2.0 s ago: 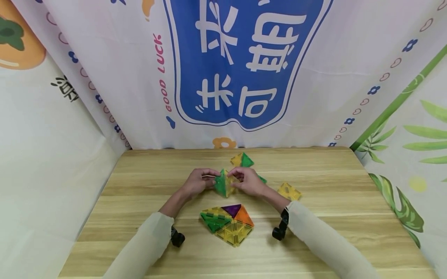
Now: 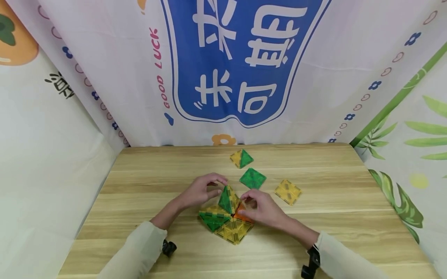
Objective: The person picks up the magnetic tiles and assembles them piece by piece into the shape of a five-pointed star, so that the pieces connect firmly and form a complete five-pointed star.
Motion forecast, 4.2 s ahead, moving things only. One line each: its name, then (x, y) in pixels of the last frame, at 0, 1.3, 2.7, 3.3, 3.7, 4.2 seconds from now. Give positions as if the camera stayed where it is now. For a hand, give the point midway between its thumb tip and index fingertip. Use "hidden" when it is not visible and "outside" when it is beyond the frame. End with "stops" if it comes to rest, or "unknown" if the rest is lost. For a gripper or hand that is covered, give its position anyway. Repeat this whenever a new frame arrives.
green and yellow tile pair: (229, 200) (212, 212) stops
green and yellow tile pair: (242, 158) (242, 158) (241, 159) (239, 160) (236, 162) (231, 166)
left hand: (219, 189) (210, 210) (221, 156) (225, 159) (222, 159) (217, 165)
right hand: (233, 206) (231, 210) (240, 159) (234, 161) (231, 164) (227, 166)

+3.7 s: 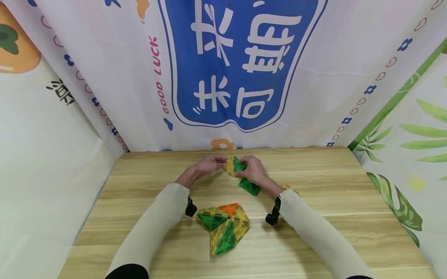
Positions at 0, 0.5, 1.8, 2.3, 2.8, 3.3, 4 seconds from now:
green and yellow tile pair: (235, 166) (230, 170) (229, 193) (228, 198) (228, 201) (228, 202) (220, 202)
left hand: (221, 163) (216, 168) (214, 192) (215, 197) (215, 198) (222, 195) (215, 203)
right hand: (230, 167) (226, 170) (229, 193) (228, 197) (229, 201) (228, 215) (221, 214)

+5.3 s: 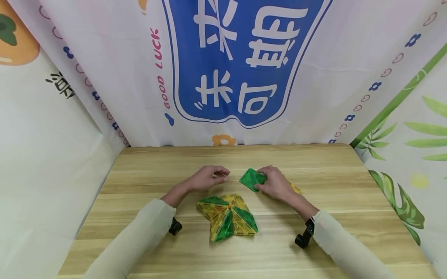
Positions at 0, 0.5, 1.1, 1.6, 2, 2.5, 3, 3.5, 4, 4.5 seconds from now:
green tile pair: (252, 180) (248, 176) (244, 176) (241, 179) (235, 179) (229, 187) (227, 190) (226, 192) (227, 194) (216, 192)
left hand: (222, 176) (228, 172) (229, 173) (227, 174) (222, 175) (215, 183) (215, 188) (215, 180) (223, 192) (213, 192)
right hand: (249, 179) (243, 177) (238, 178) (236, 177) (232, 178) (228, 184) (226, 187) (231, 198) (237, 223) (241, 206)

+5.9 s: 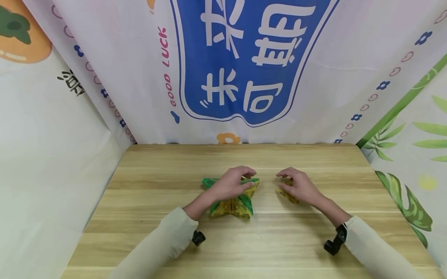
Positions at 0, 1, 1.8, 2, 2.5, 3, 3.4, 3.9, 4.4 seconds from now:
yellow tile pair: (289, 191) (290, 191) (290, 195) (289, 196) (289, 199) (287, 199) (271, 189) (245, 176) (233, 172)
left hand: (249, 179) (275, 191) (277, 188) (277, 188) (278, 195) (272, 195) (258, 184) (230, 171) (219, 166)
right hand: (272, 180) (287, 191) (285, 194) (285, 196) (284, 199) (284, 196) (270, 185) (244, 172) (231, 168)

